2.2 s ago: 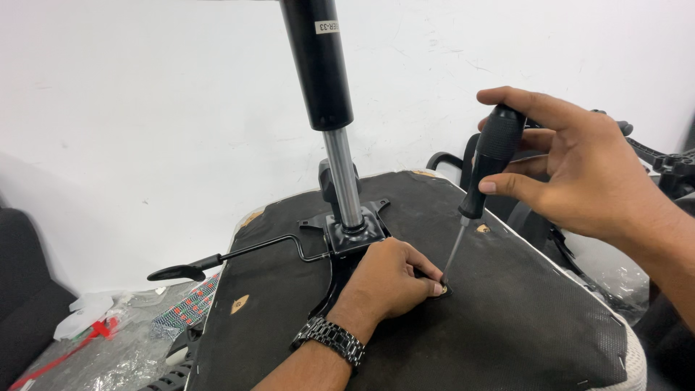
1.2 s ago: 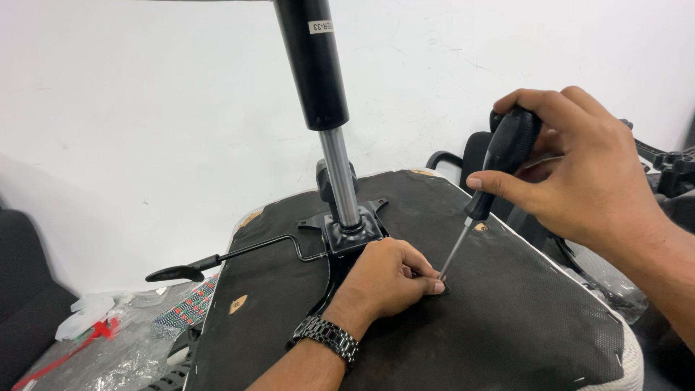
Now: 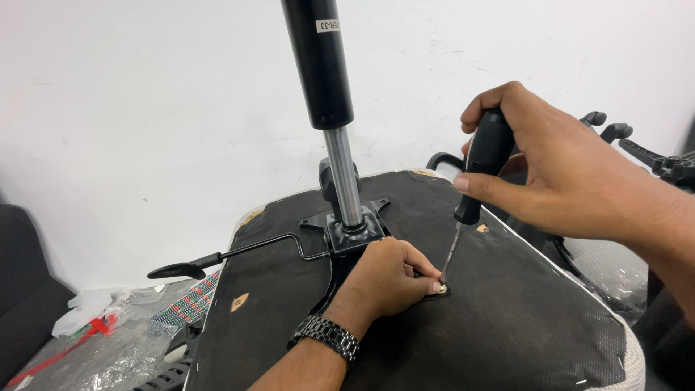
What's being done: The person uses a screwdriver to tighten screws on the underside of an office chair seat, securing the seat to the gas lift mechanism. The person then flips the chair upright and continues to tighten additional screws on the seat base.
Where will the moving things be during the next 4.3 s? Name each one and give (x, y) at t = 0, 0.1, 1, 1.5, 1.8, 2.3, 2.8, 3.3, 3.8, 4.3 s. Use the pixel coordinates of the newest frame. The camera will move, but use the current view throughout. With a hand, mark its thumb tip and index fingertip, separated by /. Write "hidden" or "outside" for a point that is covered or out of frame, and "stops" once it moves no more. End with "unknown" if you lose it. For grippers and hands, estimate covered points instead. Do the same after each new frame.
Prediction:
right hand: (459, 180)/(476, 119) (461, 177)/(460, 113) (458, 167)/(468, 112) (453, 162)/(465, 120) (462, 154)/(468, 116) (449, 151)/(459, 112) (485, 142)/(461, 103) (487, 136)/(485, 100) (463, 159)/(475, 110) (469, 151)/(466, 112)

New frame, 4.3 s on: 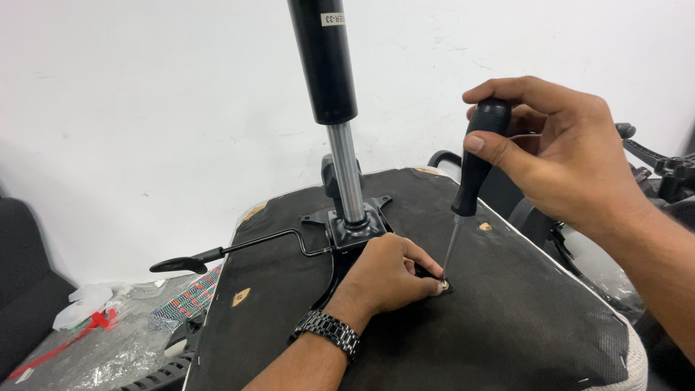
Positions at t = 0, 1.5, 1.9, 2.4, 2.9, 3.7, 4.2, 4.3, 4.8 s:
left hand: (439, 290)/(437, 280) (450, 300)/(441, 282) (449, 298)/(441, 280) (449, 297)/(439, 277) (447, 296)/(440, 279) (446, 291)/(442, 279) (440, 286)/(439, 278) (438, 283)/(441, 277) (437, 289)/(441, 276)
right hand: (471, 148)/(469, 109) (481, 149)/(483, 106) (490, 141)/(486, 98) (479, 145)/(487, 101) (481, 143)/(485, 102) (485, 142)/(486, 102) (486, 151)/(475, 98) (476, 150)/(476, 95) (471, 152)/(479, 104)

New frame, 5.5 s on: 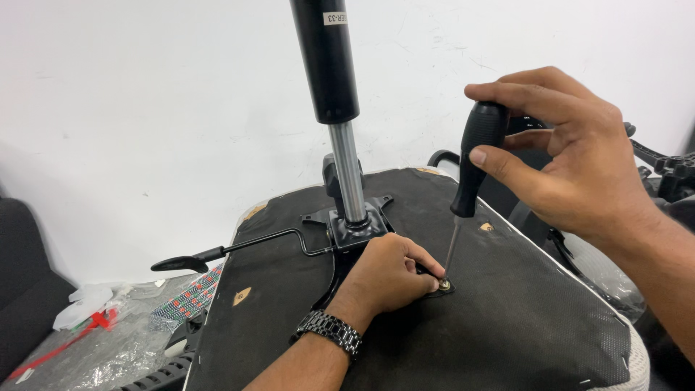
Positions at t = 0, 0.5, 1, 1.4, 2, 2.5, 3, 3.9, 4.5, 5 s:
black-handled screwdriver: (467, 192) (469, 194) (467, 192) (466, 191) (470, 190) (472, 187) (476, 185) (480, 186) (474, 188) (475, 189)
right hand: (478, 156)/(473, 101) (463, 153)/(473, 104) (473, 162)/(472, 101) (475, 170)/(467, 96) (468, 165)/(488, 89) (470, 163)/(480, 86) (481, 160)/(481, 94) (487, 162)/(501, 96) (475, 153)/(464, 125) (505, 109)/(505, 113)

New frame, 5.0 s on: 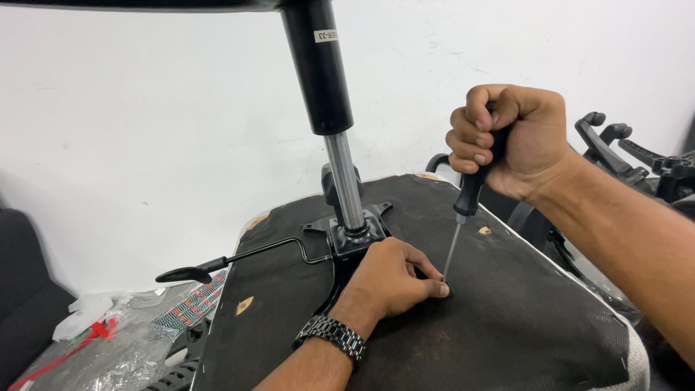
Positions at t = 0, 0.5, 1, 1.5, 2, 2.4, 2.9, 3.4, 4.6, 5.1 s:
black-handled screwdriver: (469, 194) (476, 194) (474, 195) (484, 193) (481, 196) (485, 196) (497, 198) (482, 197) (454, 194) (453, 196)
left hand: (445, 293)/(436, 286) (448, 281)/(443, 274) (447, 289)/(444, 268) (441, 294)/(443, 275) (439, 292)/(439, 277) (439, 293)/(440, 278) (441, 294)/(442, 278) (440, 294)/(441, 276) (447, 286)/(446, 271) (453, 282)/(445, 274)
right hand: (496, 117)/(496, 121) (487, 116)/(475, 125) (480, 118)/(469, 122) (498, 120)/(489, 124) (500, 122)/(493, 126) (511, 123)/(501, 122) (530, 125)/(524, 123) (504, 125)/(496, 128) (447, 136)/(436, 138) (429, 136)/(434, 132)

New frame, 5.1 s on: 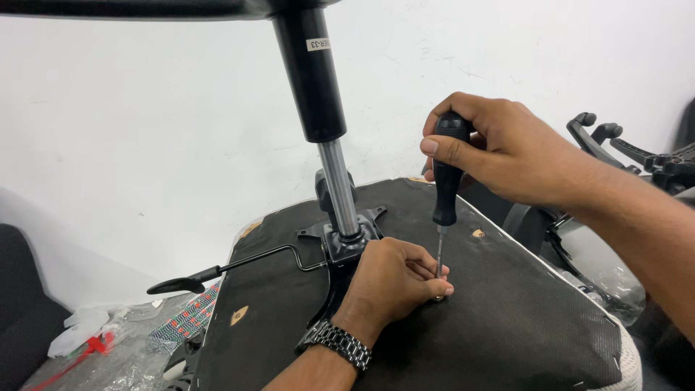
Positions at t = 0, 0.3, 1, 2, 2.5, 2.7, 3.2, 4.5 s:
right hand: (419, 143)/(424, 139) (441, 151)/(417, 129) (417, 180)/(445, 146) (423, 183)/(441, 149) (447, 163)/(441, 149) (451, 147)/(486, 153) (440, 194)/(425, 173) (428, 156)/(460, 161)

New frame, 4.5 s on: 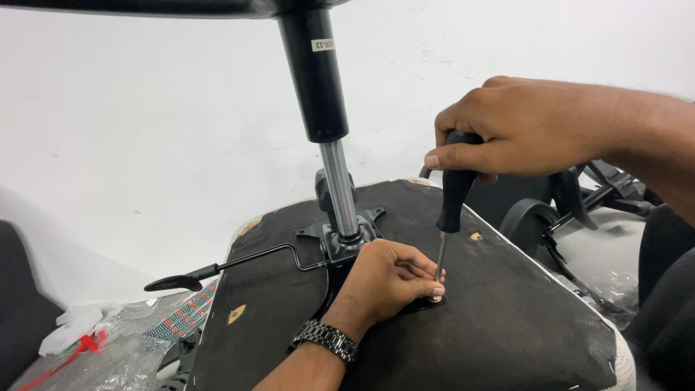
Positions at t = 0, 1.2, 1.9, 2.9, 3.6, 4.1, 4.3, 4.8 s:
left hand: (442, 288)/(439, 277) (439, 300)/(438, 283) (436, 299)/(436, 280) (439, 300)/(438, 279) (436, 291)/(435, 276) (430, 287)/(433, 273) (434, 275)/(435, 267) (441, 281)/(439, 272)
right hand: (429, 158)/(460, 164) (433, 155)/(458, 141) (441, 168)/(440, 151) (460, 185)/(433, 162) (450, 173)/(494, 161) (438, 162)/(456, 156) (433, 151)/(462, 159) (448, 179)/(453, 162)

